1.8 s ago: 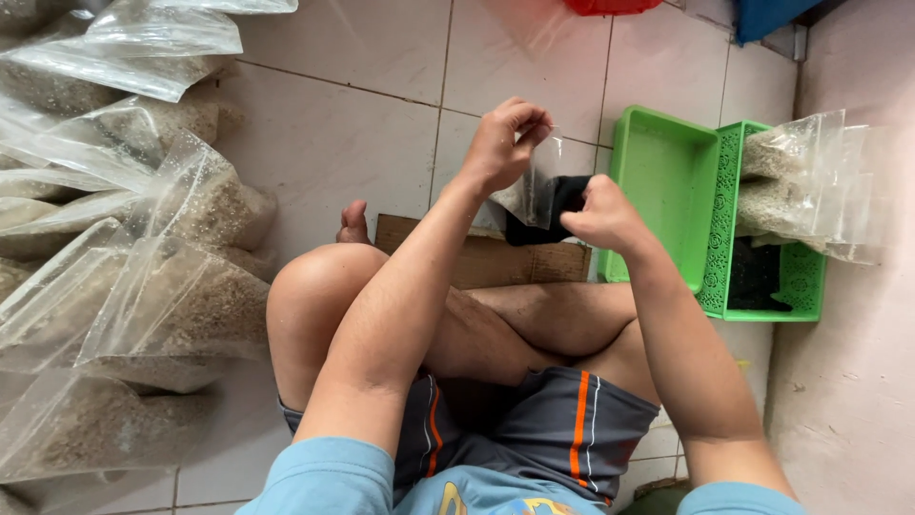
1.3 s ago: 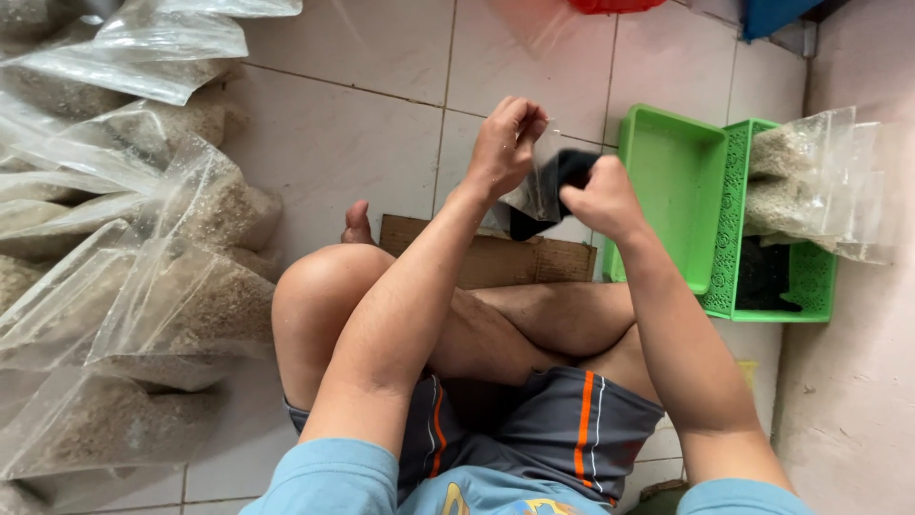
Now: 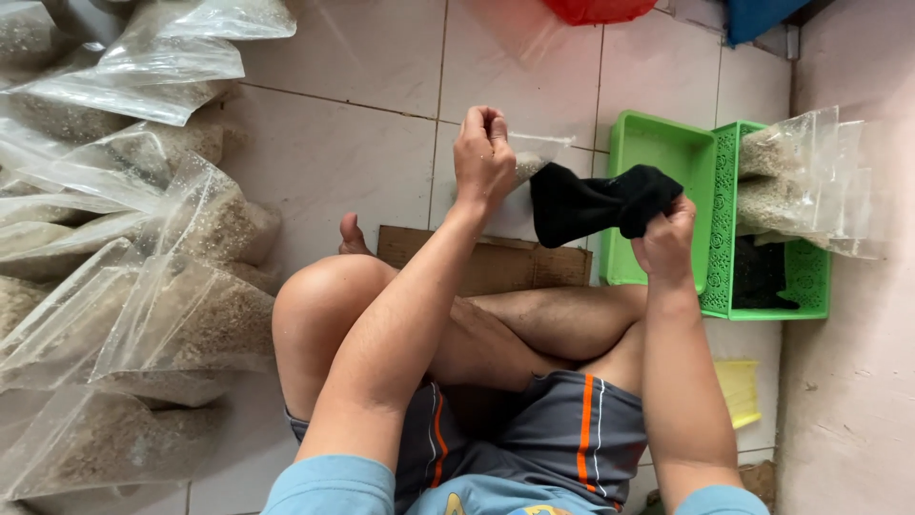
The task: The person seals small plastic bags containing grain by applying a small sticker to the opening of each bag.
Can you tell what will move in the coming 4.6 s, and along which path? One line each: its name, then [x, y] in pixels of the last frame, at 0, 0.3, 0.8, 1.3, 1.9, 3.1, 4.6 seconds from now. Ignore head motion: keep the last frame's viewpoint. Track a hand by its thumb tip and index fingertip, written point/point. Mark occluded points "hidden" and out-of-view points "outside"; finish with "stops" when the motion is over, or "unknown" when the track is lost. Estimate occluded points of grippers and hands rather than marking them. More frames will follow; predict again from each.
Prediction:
small clear bag of grain: [525, 167] [537, 161] [566, 153] [566, 153] [566, 153] [557, 160] [513, 174]
black cloth: [598, 202] [604, 194] [602, 190] [596, 179] [590, 166] [625, 162] [576, 170]
left hand: [500, 120]/[503, 121] [513, 129]/[509, 129] [552, 139]/[564, 118] [553, 145]/[554, 149] [563, 166]/[558, 168] [537, 159]/[542, 116] [518, 156]/[509, 149]
right hand: [643, 196]/[639, 188] [648, 179]/[641, 182] [618, 171]/[617, 177] [595, 190]/[609, 200] [578, 191]/[584, 187] [632, 163]/[638, 141] [629, 156]/[611, 141]

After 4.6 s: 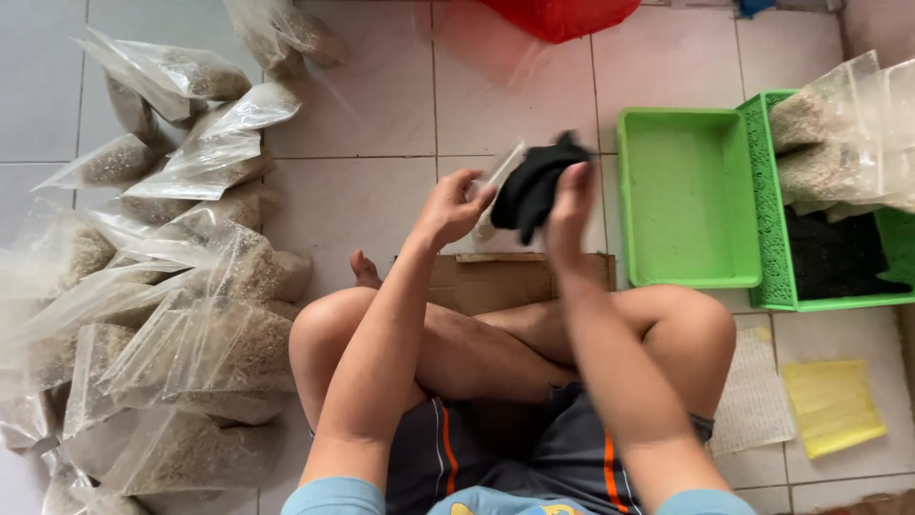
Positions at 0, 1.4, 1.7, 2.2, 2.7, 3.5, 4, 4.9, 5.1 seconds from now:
small clear bag of grain: [493, 197] [477, 166] [483, 132] [488, 139] [497, 136] [479, 137] [464, 145] [483, 133] [516, 122]
black cloth: [535, 185] [531, 183] [540, 193] [553, 192] [565, 188] [546, 209] [532, 161] [519, 163] [555, 164]
left hand: [487, 183]/[488, 177] [467, 151]/[471, 164] [455, 114]/[483, 117] [443, 114]/[476, 122] [456, 118]/[487, 123] [525, 153]/[504, 130] [462, 133]/[489, 134] [464, 131]/[492, 141] [503, 141]/[459, 122]
right hand: [574, 163]/[568, 151] [565, 149]/[558, 162] [578, 169]/[557, 173] [550, 166]/[561, 165] [569, 158]/[569, 155] [554, 171]/[553, 174] [523, 240]/[541, 187] [503, 194]/[543, 140] [550, 169]/[542, 156]

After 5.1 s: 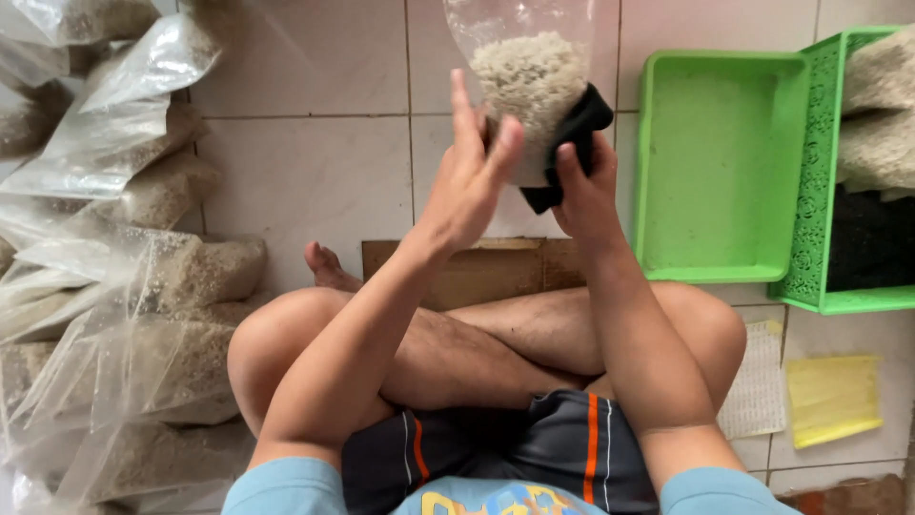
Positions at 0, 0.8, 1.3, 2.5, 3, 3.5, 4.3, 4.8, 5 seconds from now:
small clear bag of grain: [526, 83] [591, 139] [603, 128] [588, 136] [557, 147] [533, 146] [524, 160] stops
black cloth: [575, 140] [594, 208] [504, 135] [513, 168] [420, 99] [399, 116] [370, 146] stops
left hand: [501, 130]/[448, 79] [573, 216]/[559, 160] [501, 108]/[513, 115] [546, 115]/[525, 142] [395, 36]/[396, 51] [389, 76]/[369, 93] [555, 278]/[540, 247] [534, 249]/[543, 234] [496, 321]/[451, 277]
right hand: [568, 149]/[559, 126] [606, 175]/[605, 142] [612, 136]/[601, 144] [567, 161]/[555, 156] [573, 151]/[566, 137] [541, 163]/[550, 148] [552, 290]/[567, 244] [555, 266]/[565, 232] [601, 308]/[647, 271]

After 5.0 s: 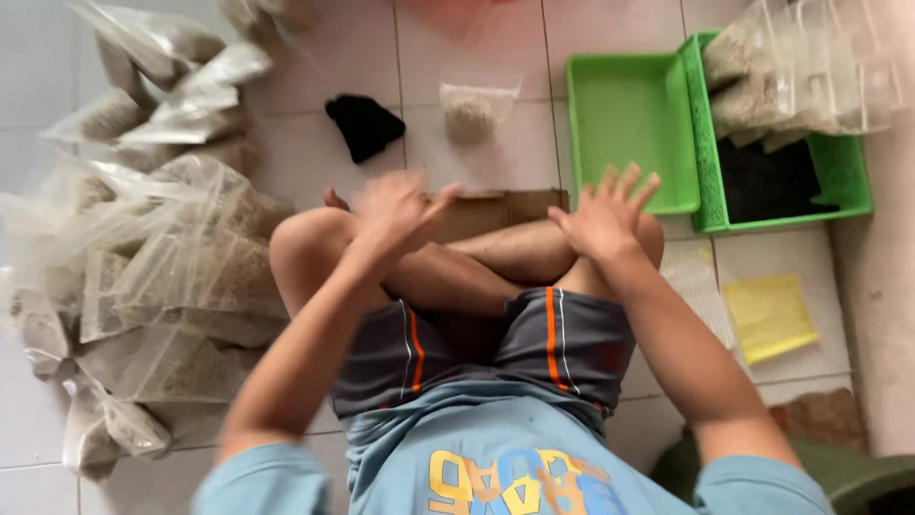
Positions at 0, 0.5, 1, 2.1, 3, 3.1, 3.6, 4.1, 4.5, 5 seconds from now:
white sticker sheet: [695, 293] [695, 293] [695, 293] [695, 293] [706, 304] [739, 299] [738, 205] [540, 292] [518, 291] [527, 291]
left hand: [462, 195]/[431, 194] [472, 214]/[456, 208] [459, 266]/[443, 226] [435, 237]/[390, 249] [437, 236]/[393, 248] [439, 240]/[399, 247] [454, 216]/[445, 204] [452, 189]/[479, 204] [519, 255]/[517, 225] [525, 251]/[528, 247]
right hand: [550, 218]/[580, 188] [484, 232]/[493, 215] [472, 272]/[460, 244] [713, 264]/[740, 251] [753, 269]/[755, 269] [787, 287]/[789, 285] [815, 257]/[827, 247] [590, 232]/[591, 221] [540, 243]/[538, 235] [541, 241]/[543, 228]

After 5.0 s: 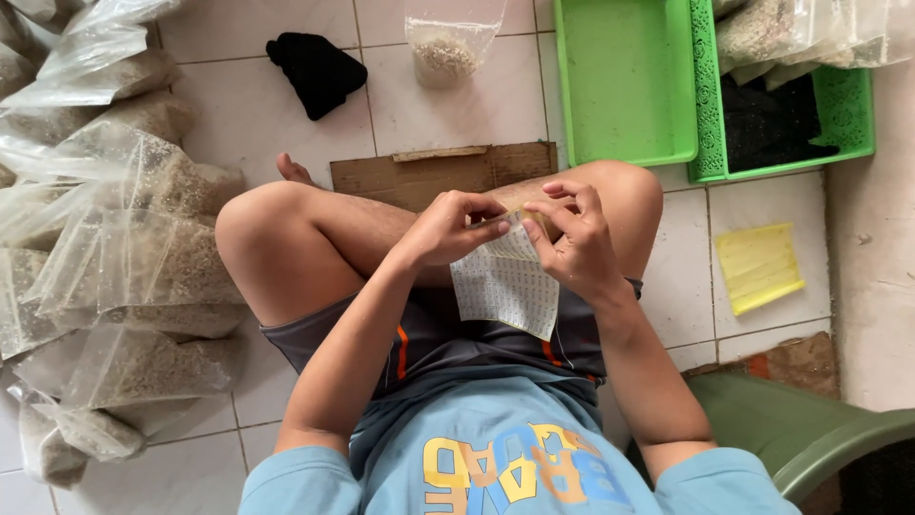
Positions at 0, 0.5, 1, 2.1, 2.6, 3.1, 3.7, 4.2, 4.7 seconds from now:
white sticker sheet: [506, 278] [511, 282] [517, 286] [527, 265] [508, 262] [510, 280] [514, 284] [536, 270] [822, 276]
small white sticker: hidden hidden hidden hidden hidden hidden hidden [510, 240] [435, 203]
left hand: [504, 231]/[507, 225] [507, 243]/[510, 234] [510, 250]/[516, 246] [518, 245]/[515, 225] [522, 251]/[507, 227] [522, 269]/[518, 260] [516, 267]/[516, 265] [504, 246]/[504, 245] [426, 211]/[428, 206]
right hand: [522, 219]/[525, 205] [522, 234]/[522, 220] [524, 249]/[527, 235] [543, 246]/[551, 205] [545, 259]/[548, 209] [534, 273]/[536, 218] [537, 274]/[536, 225] [578, 256]/[585, 211] [908, 257]/outside

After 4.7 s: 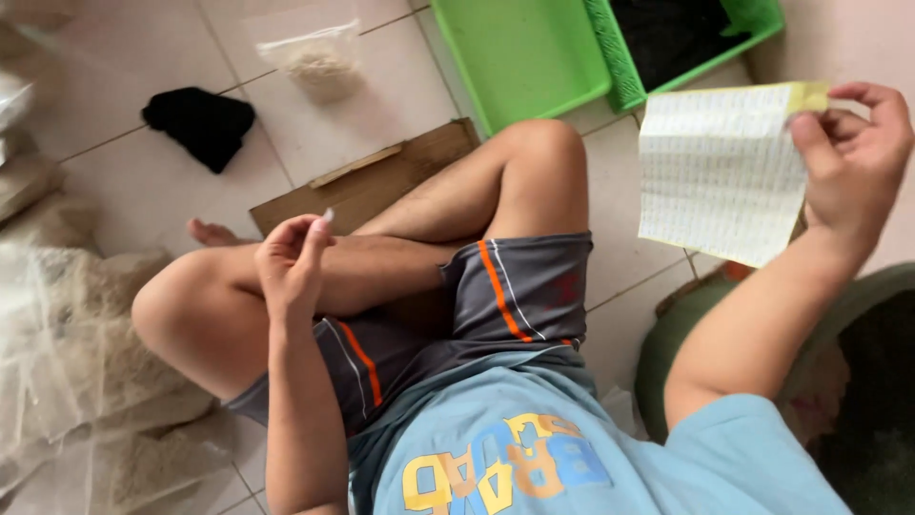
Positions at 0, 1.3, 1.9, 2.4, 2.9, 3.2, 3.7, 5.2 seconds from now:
small clear bag of grain: [319, 64] [319, 64] [319, 64] [319, 64] [319, 64] [319, 64] [286, 21] [288, 29]
white sticker sheet: [722, 169] [638, 191] stops
small white sticker: [329, 215] [331, 193] [345, 196] [365, 187] [340, 72] [361, 45] [307, 37] [287, 24]
left hand: [321, 226]/[323, 220] [332, 201]/[329, 199] [346, 209]/[344, 196] [334, 203]/[323, 192] [295, 86]/[261, 55] [297, 69]/outside [284, 40]/[265, 21] [284, 34]/[280, 26]
right hand: [796, 124]/[833, 88] [411, 200]/[403, 188] [359, 212]/[355, 193] [372, 183]/[371, 174] [349, 71]/[350, 64] [359, 46]/[362, 43] [311, 37]/[323, 16] [289, 23]/outside

